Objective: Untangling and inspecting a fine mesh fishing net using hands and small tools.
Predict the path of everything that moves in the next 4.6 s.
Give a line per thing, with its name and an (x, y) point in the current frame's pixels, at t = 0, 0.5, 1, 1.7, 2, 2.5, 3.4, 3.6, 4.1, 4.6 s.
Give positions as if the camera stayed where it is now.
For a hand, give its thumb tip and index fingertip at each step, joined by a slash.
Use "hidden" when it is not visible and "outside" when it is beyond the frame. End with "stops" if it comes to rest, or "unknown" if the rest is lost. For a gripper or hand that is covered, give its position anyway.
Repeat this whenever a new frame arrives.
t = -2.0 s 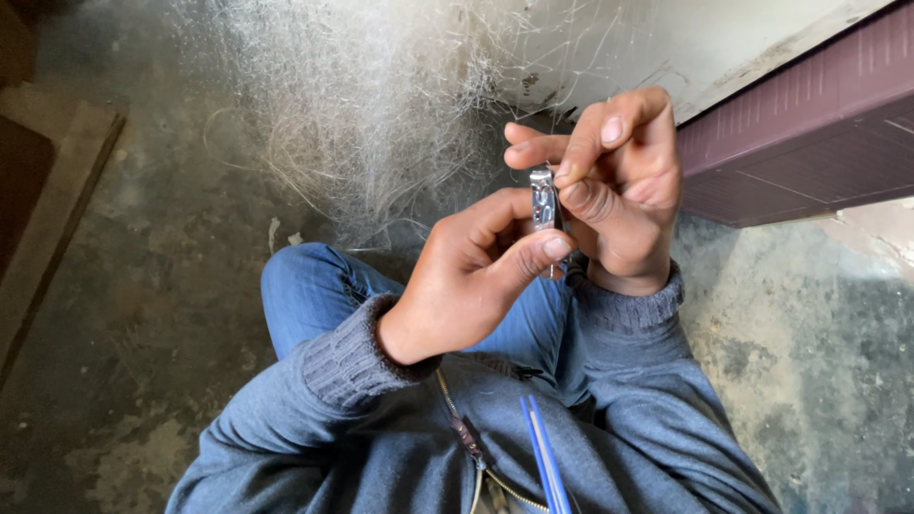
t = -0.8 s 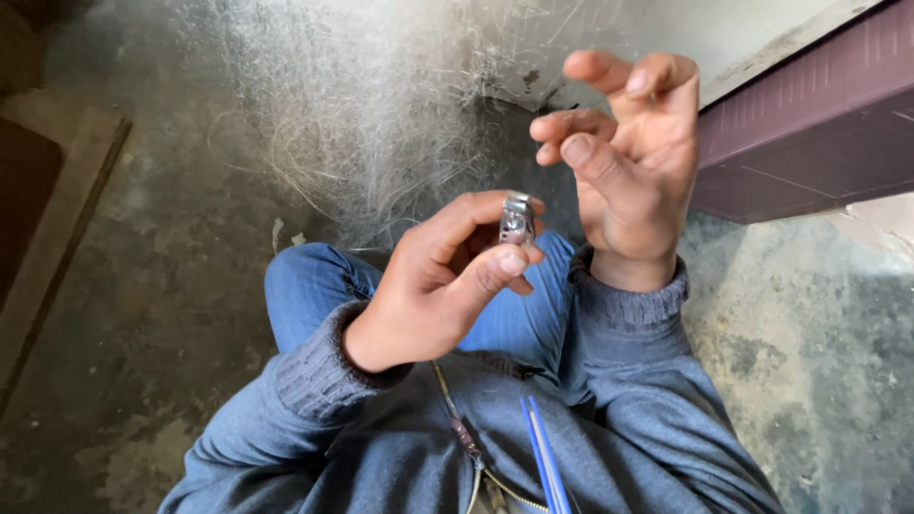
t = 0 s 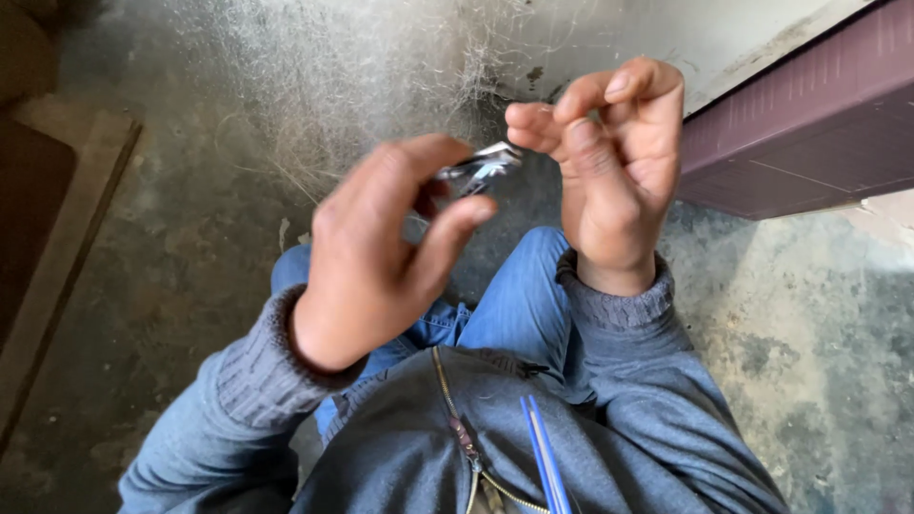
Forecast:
metal nail clipper: (474, 168) (411, 199) (454, 161) (455, 154) (456, 152) (395, 132) (472, 163) (471, 218) (352, 373) (313, 389)
blue plastic netting needle: (546, 457) (546, 457) (546, 457) (546, 457) (546, 457) (546, 457) (546, 457) (546, 457) (546, 457) (516, 446)
translucent fine mesh fishing net: (364, 79) (383, 86) (371, 79) (370, 81) (368, 84) (374, 76) (358, 53) (372, 70) (366, 90) (357, 90)
left hand: (488, 208)/(464, 160) (417, 222)/(421, 172) (465, 182)/(435, 146) (462, 171)/(437, 145) (459, 174)/(441, 154) (407, 159)/(371, 125) (479, 191)/(492, 143) (481, 255)/(486, 203) (349, 389)/(343, 377) outside/(576, 507)
right hand: (576, 120)/(615, 96) (541, 103)/(591, 65) (527, 125)/(587, 89) (517, 131)/(571, 96) (514, 133)/(568, 98) (529, 145)/(583, 100) (660, 169)/(627, 68) (670, 150)/(637, 54) (662, 126)/(627, 47) (639, 131)/(608, 44)

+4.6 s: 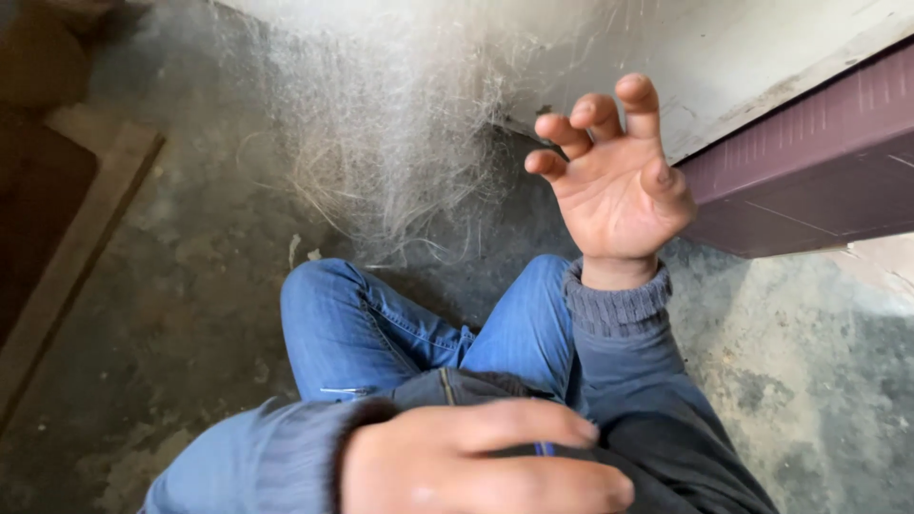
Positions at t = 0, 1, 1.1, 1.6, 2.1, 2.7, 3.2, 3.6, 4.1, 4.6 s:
blue plastic netting needle: (544, 450) (407, 161) (391, 175) (361, 240) (375, 197) (419, 180) (439, 175) (440, 178) (428, 168) (439, 180)
translucent fine mesh fishing net: (393, 117) (376, 67) (361, 67) (344, 86) (402, 82) (400, 93) (391, 99) (385, 96) (376, 102) (374, 110)
left hand: outside (418, 164)/(440, 171) (415, 176)/(438, 179) (407, 249)/(435, 230) (407, 189)/(426, 183) (437, 148)/(448, 139) (470, 149)/(488, 141) (470, 155)/(484, 150) (464, 156)/(479, 147) (476, 170)/(492, 156)
right hand: (650, 167)/(624, 90) (590, 120)/(557, 68) (555, 128)/(516, 61) outside/(432, 63) (775, 71)/outside (761, 81)/(716, 69) (714, 32)/(665, 37) (684, 20)/(670, 12) (734, 29)/(716, 22) (767, 43)/(767, 23)

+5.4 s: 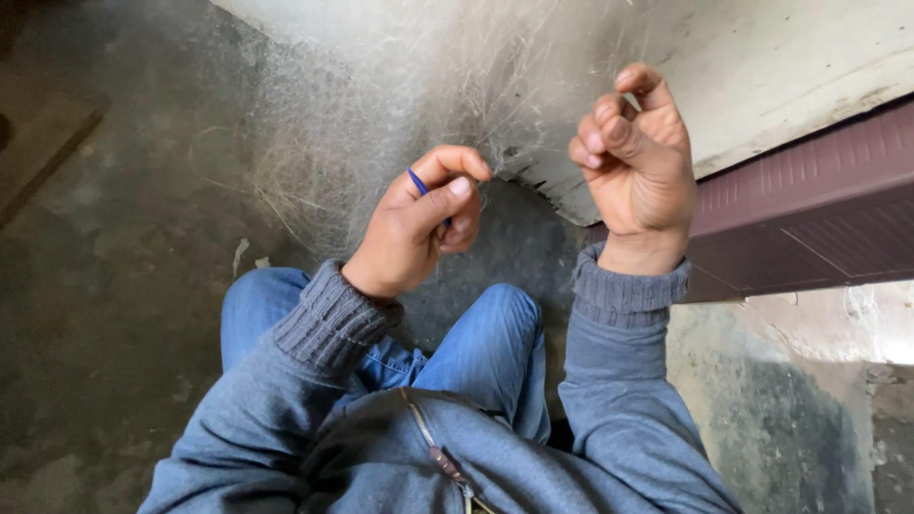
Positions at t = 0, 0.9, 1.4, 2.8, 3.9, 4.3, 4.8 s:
blue plastic netting needle: (428, 196) (389, 190) (401, 188) (489, 152) (501, 178) (495, 178) (478, 180)
translucent fine mesh fishing net: (386, 114) (394, 128) (388, 122) (409, 112) (435, 125) (425, 123) (414, 120)
left hand: (467, 187)/(482, 179) (433, 176)/(446, 165) (447, 178)/(463, 170) (509, 123)/(516, 140) (515, 157)/(546, 149) (508, 157)/(537, 153) (492, 159)/(518, 156)
right hand: (607, 121)/(626, 85) (579, 139)/(553, 123) (647, 142)/(619, 146) (731, 218)/(705, 161) (733, 214)/(686, 163) (730, 219)/(680, 162) (718, 215)/(671, 169)

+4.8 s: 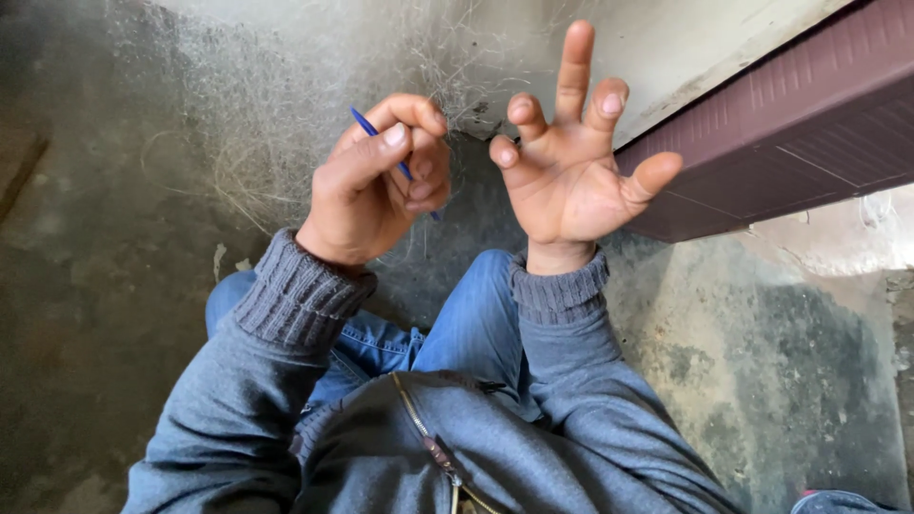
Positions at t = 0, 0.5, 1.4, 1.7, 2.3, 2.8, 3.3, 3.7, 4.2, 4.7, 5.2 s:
blue plastic netting needle: (397, 163) (403, 165) (414, 158) (438, 150) (441, 158) (435, 160) (438, 166) (420, 155) (416, 150) (403, 155) (396, 147)
translucent fine mesh fishing net: (314, 107) (313, 113) (320, 104) (332, 106) (339, 110) (339, 109) (340, 103) (345, 102) (388, 80) (349, 80) (312, 113)
left hand: (406, 137)/(437, 129) (412, 143)/(444, 135) (418, 131)/(447, 143) (438, 120)/(453, 143) (438, 125)/(452, 148) (436, 128)/(448, 152) (436, 134)/(448, 158) (406, 120)/(428, 146) (384, 128)/(426, 142) (371, 138)/(412, 154) (421, 121)/(409, 129)
right hand: (672, 158)/(612, 115) (675, 162)/(625, 113) (697, 159)/(622, 118) (669, 144)/(605, 115) (676, 141)/(613, 125) (707, 174)/(642, 136) (721, 188)/(646, 102) (696, 196)/(614, 111) (659, 180)/(579, 121) (685, 188)/(601, 115) (655, 198)/(574, 119)

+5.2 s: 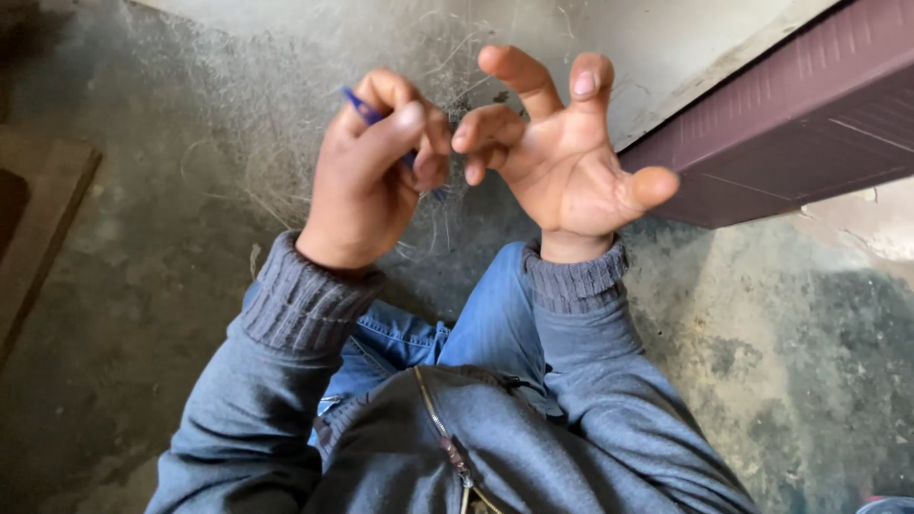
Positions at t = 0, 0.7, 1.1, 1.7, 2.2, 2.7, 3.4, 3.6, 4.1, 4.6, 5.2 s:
blue plastic netting needle: (394, 141) (401, 80) (387, 90) (372, 87) (379, 91) (372, 95) (392, 129) (394, 137) (398, 129) (415, 122) (413, 105)
translucent fine mesh fishing net: (307, 111) (303, 105) (303, 88) (303, 92) (308, 86) (299, 94) (298, 101) (298, 112) (293, 104) (303, 92) (297, 88)
left hand: (418, 113)/(407, 122) (473, 75)/(484, 74) (455, 90)/(477, 89) (439, 77)/(468, 73) (448, 87)/(480, 76) (433, 92)/(470, 78) (432, 95)/(449, 89) (420, 95)/(436, 82) (410, 84)/(423, 72) (426, 92)/(438, 87) (412, 68)/(438, 77)
right hand: (671, 181)/(579, 100) (645, 172)/(569, 104) (669, 149)/(588, 79) (648, 159)/(570, 97) (655, 147)/(577, 81) (672, 150)/(575, 77) (697, 144)/(596, 79) (684, 134)/(588, 74) (701, 122)/(610, 55) (714, 123)/(603, 83) (708, 134)/(604, 112)

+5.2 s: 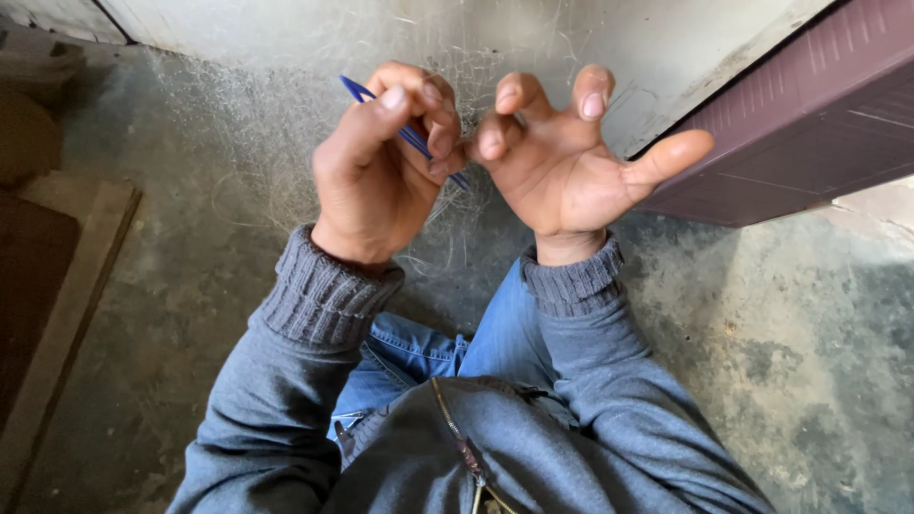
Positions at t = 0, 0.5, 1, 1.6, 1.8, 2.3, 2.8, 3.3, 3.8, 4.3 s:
blue plastic netting needle: (406, 133) (425, 145) (383, 155) (369, 58) (414, 24) (438, 53) (454, 62) (411, 73) (376, 75) (420, 72)
translucent fine mesh fishing net: (300, 126) (330, 128) (344, 125) (424, 153) (432, 154) (340, 95) (353, 92) (326, 89) (305, 129) (309, 122)
left hand: (402, 99)/(428, 105) (442, 100)/(452, 110) (417, 134)/(426, 110) (427, 47)/(431, 10) (482, 23)/(477, 40) (480, 28)/(480, 37) (492, 36)/(490, 49) (450, 40)/(456, 55) (421, 46)/(408, 86) (442, 68)/(435, 13)
right hand: (700, 138)/(590, 125) (705, 104)/(615, 70) (667, 111)/(583, 116) (641, 91)/(569, 85) (642, 89)/(564, 86) (658, 83)/(584, 67) (655, 70)/(592, 76) (607, 41)/(565, 71) (645, 55)/(558, 62) (656, 57)/(583, 71)

